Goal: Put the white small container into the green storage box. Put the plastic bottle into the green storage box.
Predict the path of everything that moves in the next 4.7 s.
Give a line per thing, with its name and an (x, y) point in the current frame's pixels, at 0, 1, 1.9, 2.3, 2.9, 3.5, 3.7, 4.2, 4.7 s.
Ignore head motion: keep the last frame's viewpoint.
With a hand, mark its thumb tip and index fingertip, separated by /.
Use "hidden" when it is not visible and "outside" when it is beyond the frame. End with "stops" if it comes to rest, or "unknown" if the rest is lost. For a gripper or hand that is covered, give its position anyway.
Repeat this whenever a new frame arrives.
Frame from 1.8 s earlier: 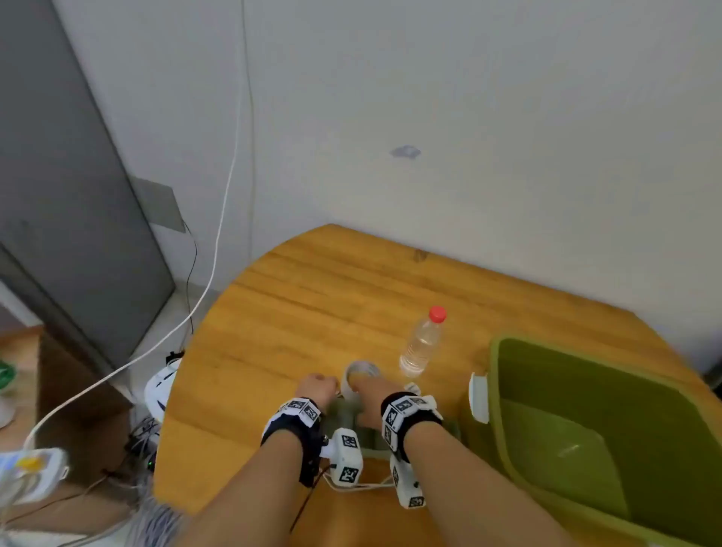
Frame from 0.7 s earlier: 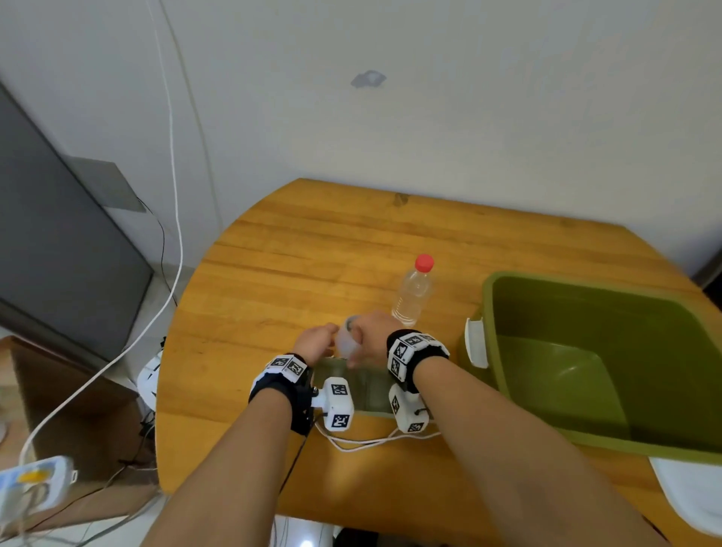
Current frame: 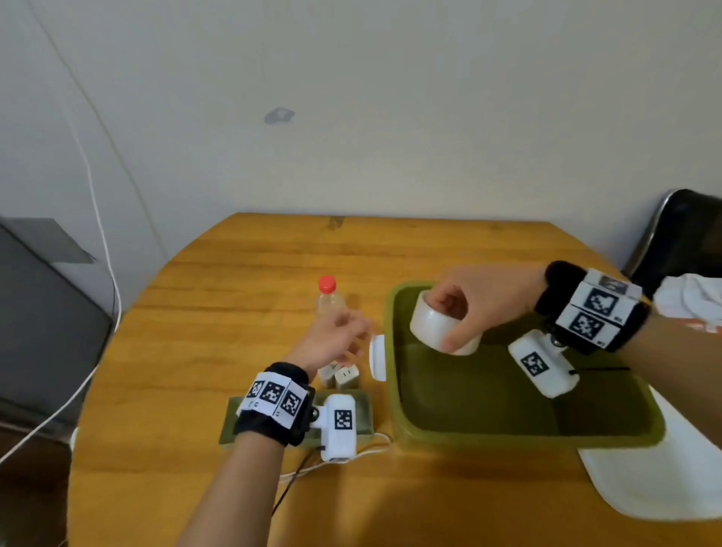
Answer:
white tape roll: (442, 324) (407, 352) (412, 358) stops
clear plastic bottle with red cap: (329, 302) (329, 302) (329, 302) (331, 323) (448, 265) (482, 336) (476, 341) (470, 350) (483, 350)
left hand: (371, 319)/(371, 324) (395, 322)/(386, 305) (260, 326)/(269, 322) (238, 327)/(247, 326) (343, 304)/(346, 301) (397, 307)/(392, 294) (395, 308)/(390, 294) (392, 305)/(387, 292) (296, 317)/(300, 310)
right hand: (441, 346)/(456, 326) (419, 368)/(408, 366) (300, 293)/(297, 263) (321, 320)/(331, 298) (486, 256)/(465, 229) (519, 346)/(502, 318) (522, 355)/(507, 327) (519, 351)/(519, 347) (387, 300)/(400, 299)

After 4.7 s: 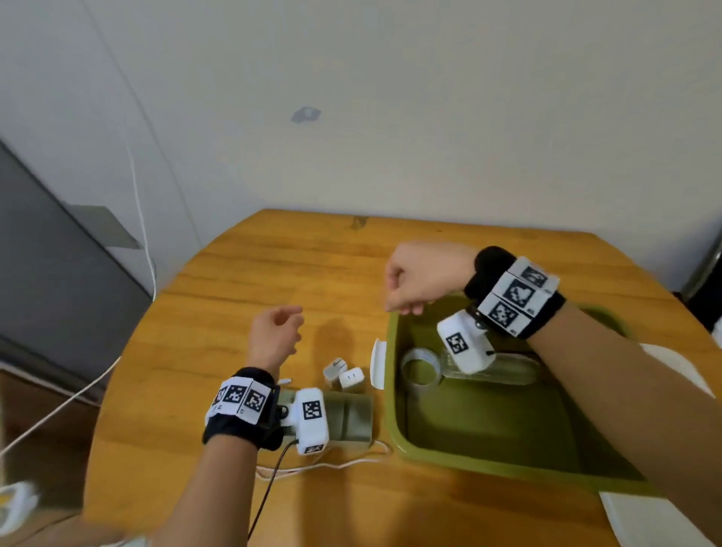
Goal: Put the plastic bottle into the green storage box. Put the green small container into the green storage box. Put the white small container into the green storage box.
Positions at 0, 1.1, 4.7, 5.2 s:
small green compartment tray: (336, 417) (239, 380) (474, 436) (474, 436)
pair of small white chargers: (343, 373) hidden (315, 311) (470, 365)
left hand: (298, 316)/(304, 310) (203, 318)/(208, 335) (282, 302)/(302, 315) (399, 316)/(397, 307)
right hand: (384, 307)/(399, 307) (195, 388)/(216, 331) (305, 322)/(298, 304) (477, 379)/(460, 363)

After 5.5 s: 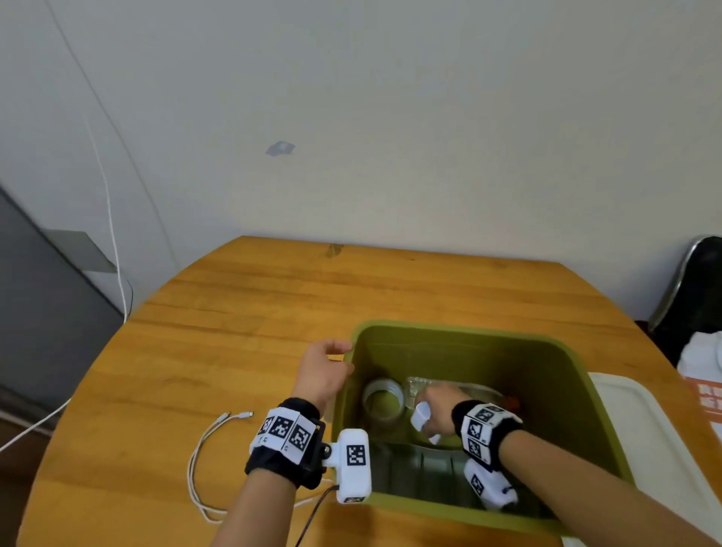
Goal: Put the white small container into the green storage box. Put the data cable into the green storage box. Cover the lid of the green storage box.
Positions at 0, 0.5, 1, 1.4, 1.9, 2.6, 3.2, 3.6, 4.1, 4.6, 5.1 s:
white data cable: (192, 476) (192, 476) (192, 476) (192, 476) (179, 448) (166, 419) (280, 308) (417, 419) (444, 392) stops
white storage box lid: (649, 451) (649, 451) (649, 451) (649, 451) (649, 451) (649, 451) (649, 451) (649, 451) (649, 451) (649, 451) (668, 505)
left hand: (348, 367)/(352, 348) (344, 379)/(350, 354) (338, 369)/(343, 357) (213, 383)/(218, 379) (206, 454)/(204, 465) (195, 414)/(201, 421) (275, 277)/(282, 277) (405, 366)/(413, 370) (438, 322)/(438, 303) (610, 366)/(576, 344) (597, 379)/(568, 361)
right hand: (426, 434)/(418, 408) (422, 440)/(425, 428) (390, 382)/(405, 381) (235, 395)/(250, 388) (268, 513)/(256, 497) (242, 508)/(249, 511) (349, 297)/(347, 317) (452, 411)/(457, 430) (500, 334)/(491, 333) (653, 381)/(652, 391) (616, 466)/(630, 464)

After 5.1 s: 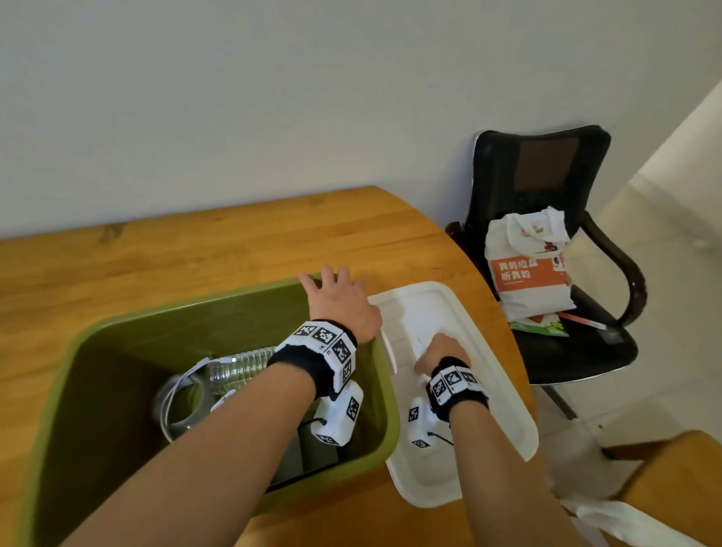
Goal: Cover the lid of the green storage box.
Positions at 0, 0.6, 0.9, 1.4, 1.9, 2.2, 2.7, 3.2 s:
white storage box lid: (451, 389) (452, 337) (387, 245) (92, 417) (116, 465) (133, 460) (162, 440) (168, 440)
left hand: (370, 302)/(352, 290) (334, 272)/(335, 268) (179, 268)/(192, 260) outside/(14, 353) (61, 421)/(60, 398) (67, 431)/(60, 435) (73, 430)/(81, 442) (77, 424)/(80, 443)
right hand: (419, 369)/(428, 362) (440, 315)/(460, 312) (398, 228)/(409, 202) (198, 357)/(178, 336) (211, 396)/(191, 380) (218, 398)/(198, 378) (327, 317)/(355, 284) (338, 325)/(381, 311)

